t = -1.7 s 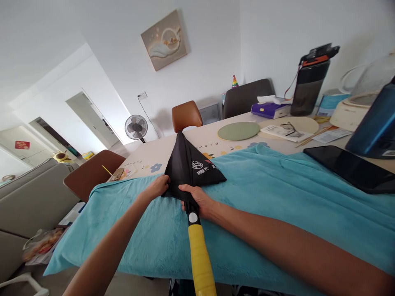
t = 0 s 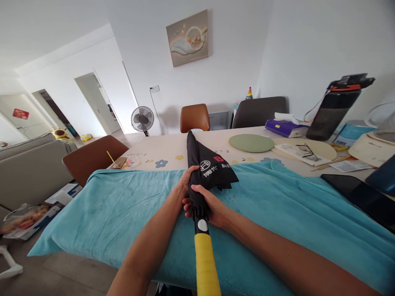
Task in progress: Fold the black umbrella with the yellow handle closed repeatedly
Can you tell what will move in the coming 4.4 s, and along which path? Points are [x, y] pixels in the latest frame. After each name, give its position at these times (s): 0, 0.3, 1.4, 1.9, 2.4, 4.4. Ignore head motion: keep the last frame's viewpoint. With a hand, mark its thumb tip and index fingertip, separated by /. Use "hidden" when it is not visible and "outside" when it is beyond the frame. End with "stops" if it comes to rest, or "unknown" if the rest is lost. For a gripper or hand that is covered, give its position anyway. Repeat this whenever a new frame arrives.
black umbrella with yellow handle: [198, 188] [192, 186] [187, 184] [187, 183] [186, 182] [210, 186]
right hand: [193, 186]/[188, 194] [196, 181]/[189, 187] [157, 186]/[161, 185] [188, 147]/[184, 146] unknown

